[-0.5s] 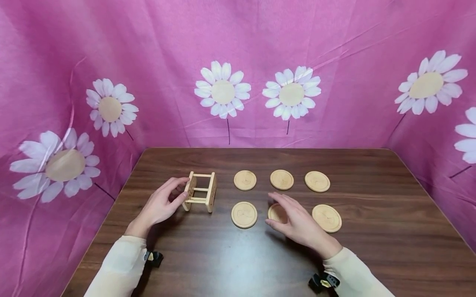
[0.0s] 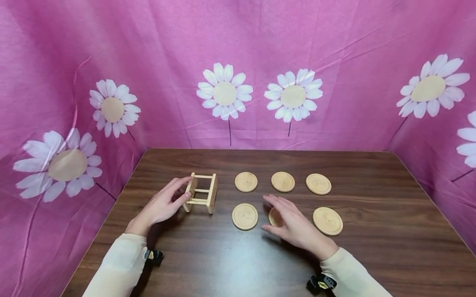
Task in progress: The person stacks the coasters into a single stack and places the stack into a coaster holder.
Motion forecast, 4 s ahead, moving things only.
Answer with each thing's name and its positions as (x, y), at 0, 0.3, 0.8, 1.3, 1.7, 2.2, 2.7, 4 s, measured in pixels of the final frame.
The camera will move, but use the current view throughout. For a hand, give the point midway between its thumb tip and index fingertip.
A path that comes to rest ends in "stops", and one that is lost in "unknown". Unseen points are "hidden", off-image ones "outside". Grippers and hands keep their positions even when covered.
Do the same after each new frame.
round wooden coaster: (245, 216) (245, 216) (245, 216) (245, 216) (245, 215) (254, 215) (264, 215) (284, 217)
right hand: (269, 214) (261, 214) (255, 218) (251, 218) (251, 219) (260, 219) (271, 218) (291, 219)

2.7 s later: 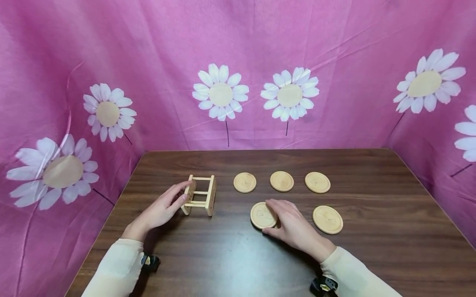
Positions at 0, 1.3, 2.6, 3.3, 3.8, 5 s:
round wooden coaster: (263, 215) (284, 217) (280, 221) stops
right hand: (270, 218) (290, 219) (284, 210) (274, 201) (269, 194) (259, 183)

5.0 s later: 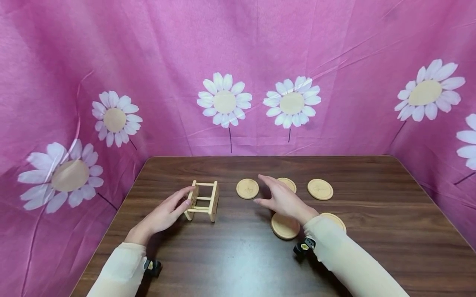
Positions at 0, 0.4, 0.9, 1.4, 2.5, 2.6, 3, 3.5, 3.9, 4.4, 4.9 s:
round wooden coaster: (248, 188) (248, 188) (248, 188) (248, 188) (247, 188) (247, 188) (250, 189) (257, 188) (262, 189) (266, 193) (271, 197)
right hand: (262, 189) (259, 187) (255, 186) (254, 186) (254, 187) (254, 186) (257, 187) (263, 187) (269, 189) (274, 193) (278, 197)

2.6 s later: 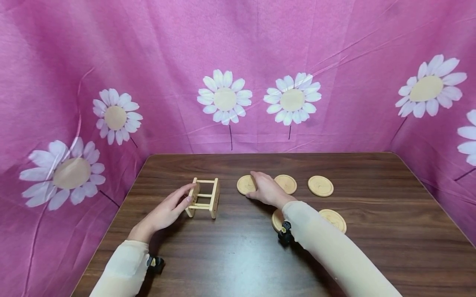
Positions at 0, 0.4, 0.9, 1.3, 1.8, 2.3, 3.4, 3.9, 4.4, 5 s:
round wooden coaster: (248, 185) (251, 186) (257, 185) (263, 186) (267, 190) (271, 194) (282, 203) (286, 210) (288, 216) (287, 218)
right hand: (254, 184) (257, 184) (263, 184) (270, 186) (274, 190) (279, 194) (291, 204) (295, 211) (296, 218) unknown

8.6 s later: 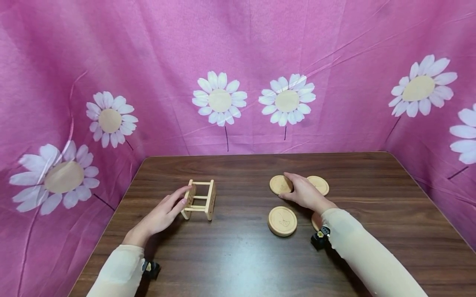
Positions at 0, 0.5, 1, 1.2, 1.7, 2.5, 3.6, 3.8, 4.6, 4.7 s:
round wooden coaster: (281, 185) (281, 185) (282, 186) (283, 186) (285, 190) (285, 198) (284, 215) stops
right hand: (288, 184) (288, 184) (290, 185) (291, 186) (293, 190) (293, 200) (292, 216) (291, 218) (295, 218) (298, 218)

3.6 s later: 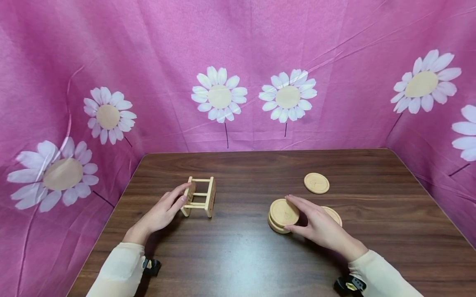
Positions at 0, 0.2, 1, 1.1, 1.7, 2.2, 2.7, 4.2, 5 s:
round wooden coaster: (333, 215) (333, 215) (333, 215) (333, 215) (333, 215) (333, 215) (333, 215) (324, 214) (309, 210)
right hand: (292, 214) (291, 215) (296, 216) (299, 216) (315, 216) (329, 217) (333, 221) (334, 220) (319, 216)

